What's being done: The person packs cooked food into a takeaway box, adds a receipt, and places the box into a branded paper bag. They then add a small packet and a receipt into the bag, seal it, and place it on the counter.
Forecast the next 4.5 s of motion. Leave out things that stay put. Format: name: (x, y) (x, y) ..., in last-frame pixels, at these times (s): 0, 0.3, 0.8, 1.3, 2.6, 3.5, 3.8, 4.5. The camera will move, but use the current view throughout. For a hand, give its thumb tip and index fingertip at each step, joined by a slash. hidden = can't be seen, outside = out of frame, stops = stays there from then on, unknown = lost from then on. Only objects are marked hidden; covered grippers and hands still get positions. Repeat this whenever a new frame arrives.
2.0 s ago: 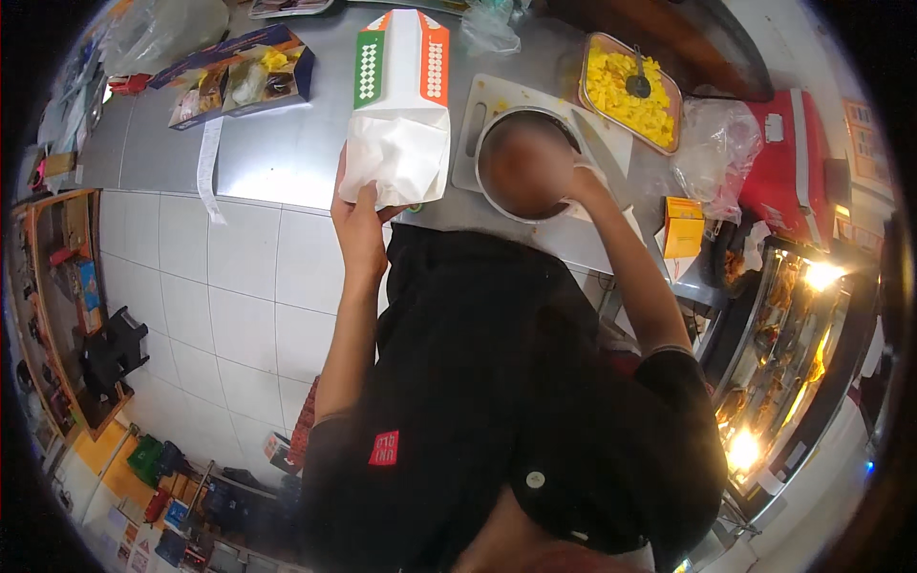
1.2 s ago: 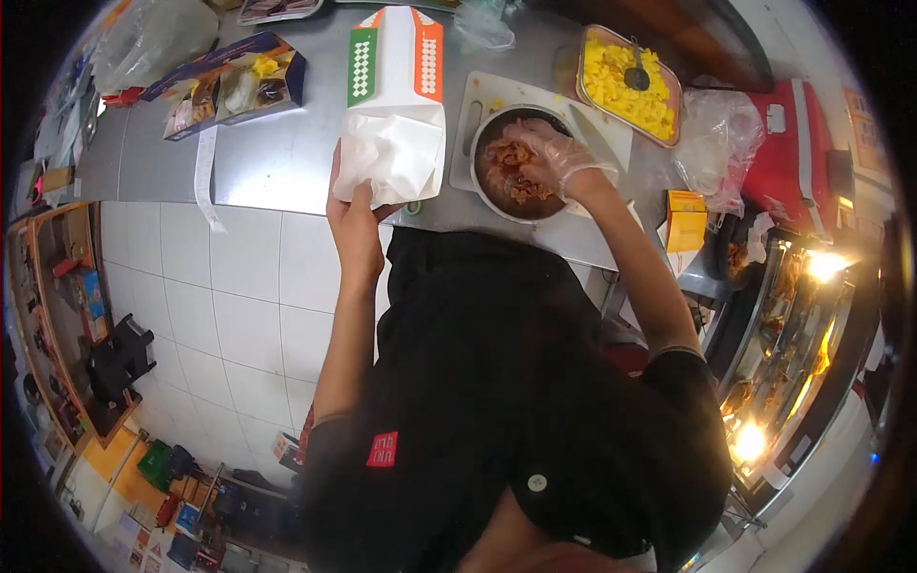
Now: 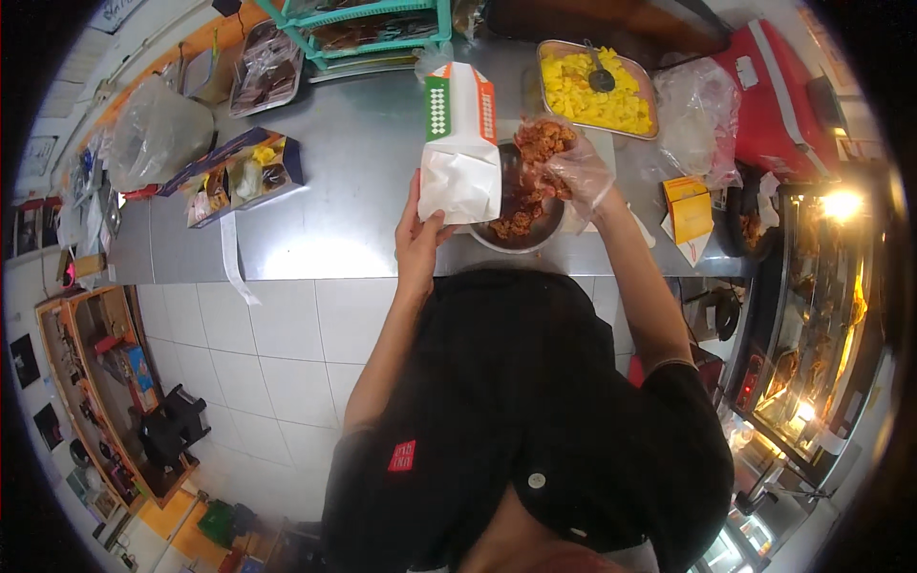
white, green and orange takeaway box: (460, 146) (498, 126) (491, 134) (413, 133) (456, 152) (457, 152) (373, 164) (383, 157)
sauced fried chicken pieces: (542, 146) (509, 155) (502, 175) (425, 169) (460, 187) (460, 192) (379, 194) (375, 201)
left hand: (440, 212)/(419, 174) (474, 213)/(455, 166) (468, 215)/(452, 168) (402, 214)/(385, 176) (434, 228)/(417, 184) (433, 227)/(417, 186) (364, 226)/(348, 195) (520, 228)/(511, 219)
right hand: (535, 162)/(532, 123) (507, 169)/(497, 132) (507, 184)/(494, 153) (526, 173)/(520, 151) (523, 191)/(512, 169) (524, 152)/(512, 137) (527, 180)/(521, 168) (539, 177)/(539, 166)

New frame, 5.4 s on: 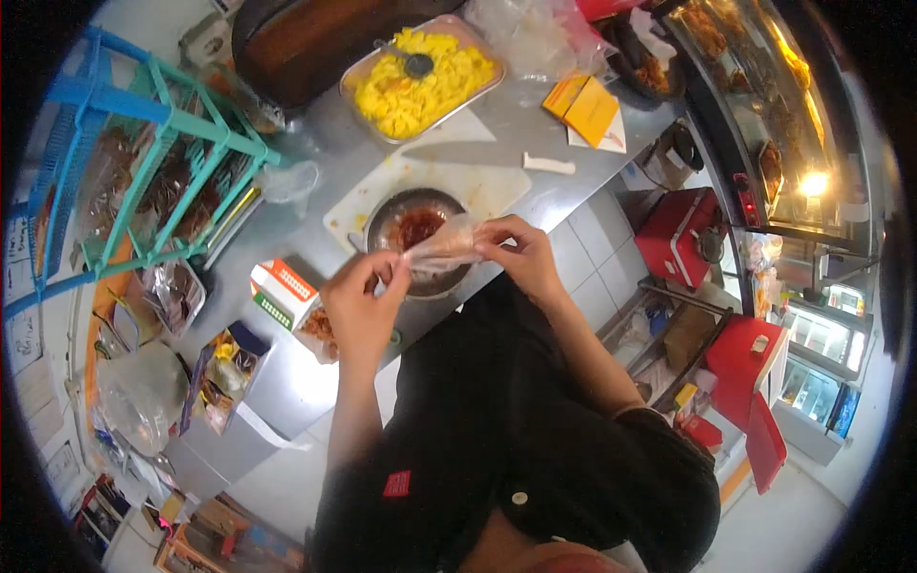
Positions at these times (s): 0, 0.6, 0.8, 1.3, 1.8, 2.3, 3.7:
steel mixing bowl: (420, 241) (420, 241) (420, 241) (428, 234) (556, 16) outside outside
left hand: (402, 265)/(396, 262) (360, 288)/(349, 273) (344, 310)/(333, 298) (369, 270)/(376, 270) (422, 51)/(431, 65) outside (604, 178)/(598, 179)
right hand: (483, 247)/(484, 224) (577, 24)/(580, 16) (543, 34)/(543, 27) (475, 223)/(469, 223) (653, 23)/(632, 16) outside (786, 132)/(787, 135)

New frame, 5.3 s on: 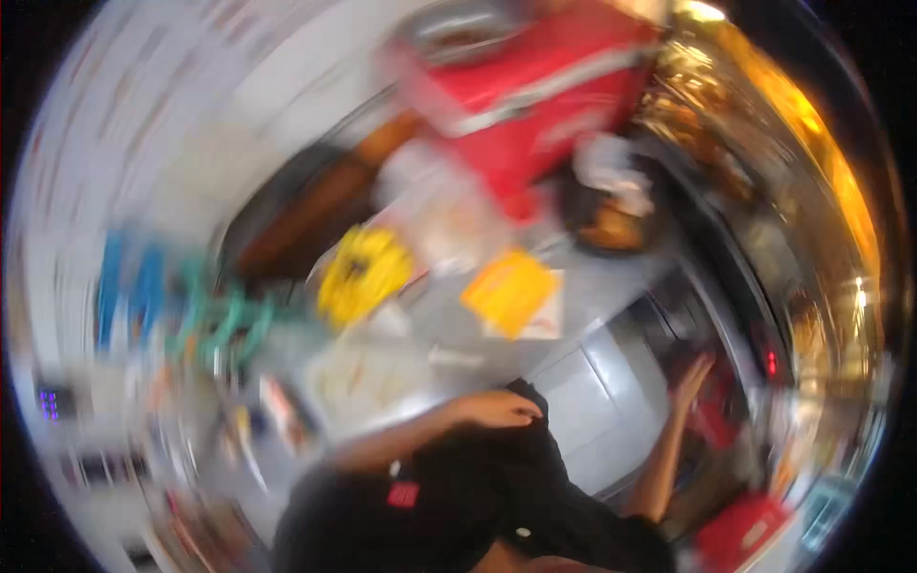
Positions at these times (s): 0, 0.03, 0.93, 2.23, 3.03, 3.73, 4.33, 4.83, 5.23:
left hand: (527, 423)/(535, 416) (527, 425)/(535, 418) (369, 518)/(370, 509) (281, 485)/(265, 470) (252, 480)/(246, 473) (246, 481)/(236, 474) (234, 474)/(219, 464) (235, 477)/(224, 465) (251, 482)/(240, 472)
right hand: (737, 319)/(748, 308) (712, 323)/(723, 311) (393, 478)/(403, 475) (272, 470)/(268, 467) (270, 470)/(265, 465) (264, 481)/(257, 473) (243, 452)/(239, 440) (231, 454)/(232, 457) (253, 457)/(264, 455)

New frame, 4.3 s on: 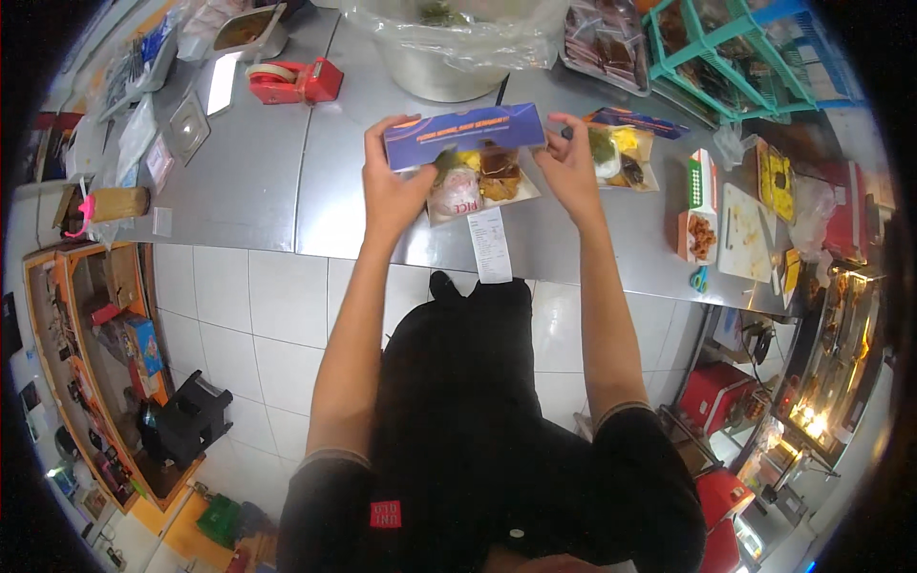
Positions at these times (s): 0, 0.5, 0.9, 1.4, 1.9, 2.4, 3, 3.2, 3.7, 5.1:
purple Mang Katsu meal box: (473, 169) (466, 163) (479, 174) (437, 172) stops
purple Mang Katsu meal box: (623, 152) (623, 152) (623, 152) (623, 152) hidden hidden hidden hidden hidden (620, 187)
long white paper receipt: (490, 246) (490, 246) (490, 246) (490, 246) (489, 262) (493, 265) (494, 272) (502, 275) (489, 246) (547, 243)
left hand: (425, 160)/(402, 111) (400, 171)/(399, 123) (409, 202)/(429, 167) (458, 246)/(465, 226) (478, 266)/(467, 217) (474, 259)/(471, 218) (476, 258)/(482, 223) (476, 259)/(482, 222) (469, 260)/(480, 230) (591, 160)/(562, 112)
right hand: (532, 142)/(546, 117) (572, 135)/(536, 133) (541, 167)/(538, 177) (530, 225)/(530, 219) (508, 240)/(501, 227) (512, 249)/(508, 244) (507, 264)/(502, 261) (521, 251)/(513, 247) (573, 267)/(567, 253) (615, 170)/(639, 154)

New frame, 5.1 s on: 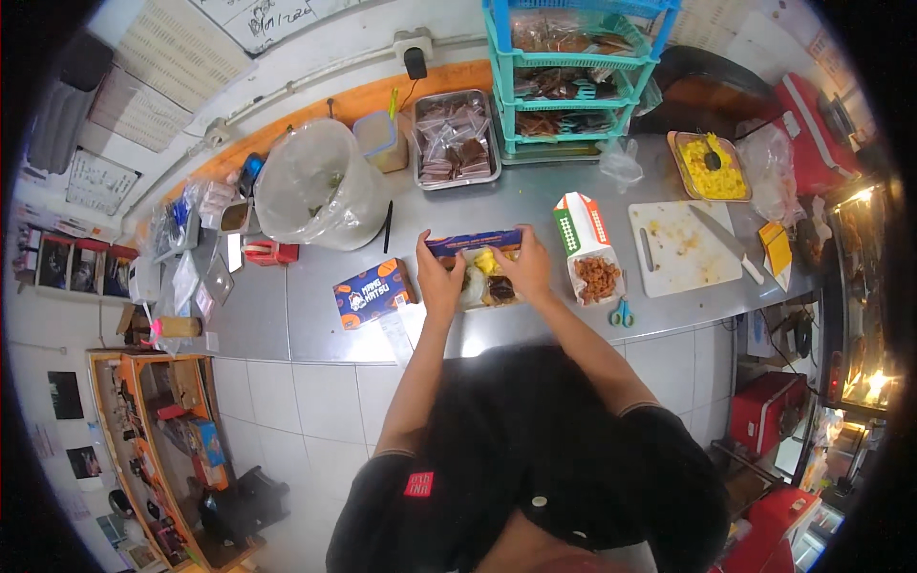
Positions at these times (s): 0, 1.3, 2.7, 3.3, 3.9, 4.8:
purple Mang Katsu meal box: (483, 269) (478, 266) (486, 281) (491, 280) (495, 271) (372, 288)
left hand: (462, 255)/(426, 230) (435, 276)/(428, 245) (442, 310)/(443, 280) (486, 307)/(475, 268) (492, 297)/(478, 258) (394, 332)/(385, 308)
right hand: (494, 253)/(518, 229) (504, 249)/(533, 233) (538, 298)/(513, 279) (535, 309)/(514, 282) (539, 295)/(518, 273) (420, 315)/(404, 288)

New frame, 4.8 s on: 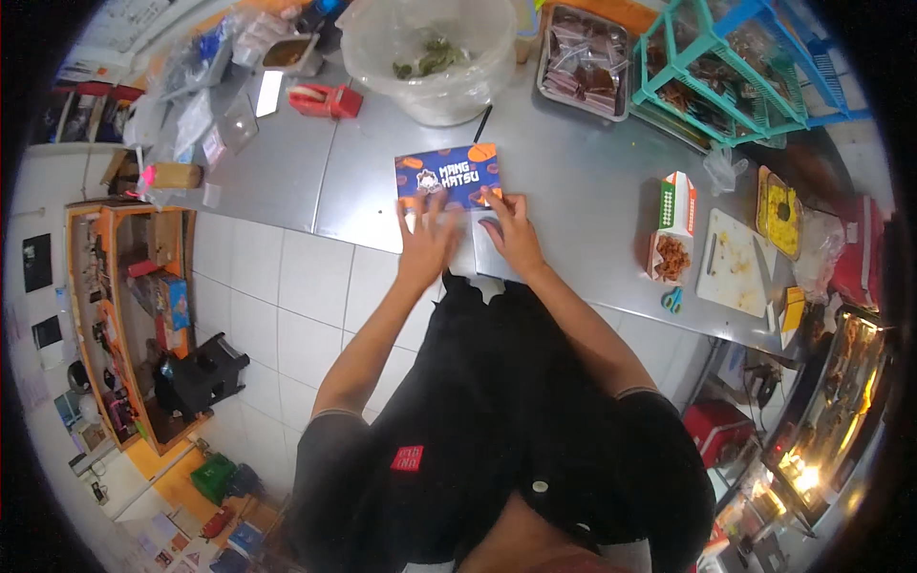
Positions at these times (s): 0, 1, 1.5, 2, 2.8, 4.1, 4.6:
long white paper receipt: (461, 246) (461, 246) (461, 246) (454, 259) (462, 260) (456, 263) (460, 267)
left hand: (453, 234)/(458, 205) (374, 238)/(384, 223) (349, 263)/(350, 247) (437, 257)/(434, 217) stops
right hand: (486, 223)/(484, 190) (475, 199)/(484, 170) (493, 222)/(502, 200) (490, 219)/(489, 212) (489, 216)/(486, 214) (547, 298)/(560, 296) (555, 293)/(568, 292)

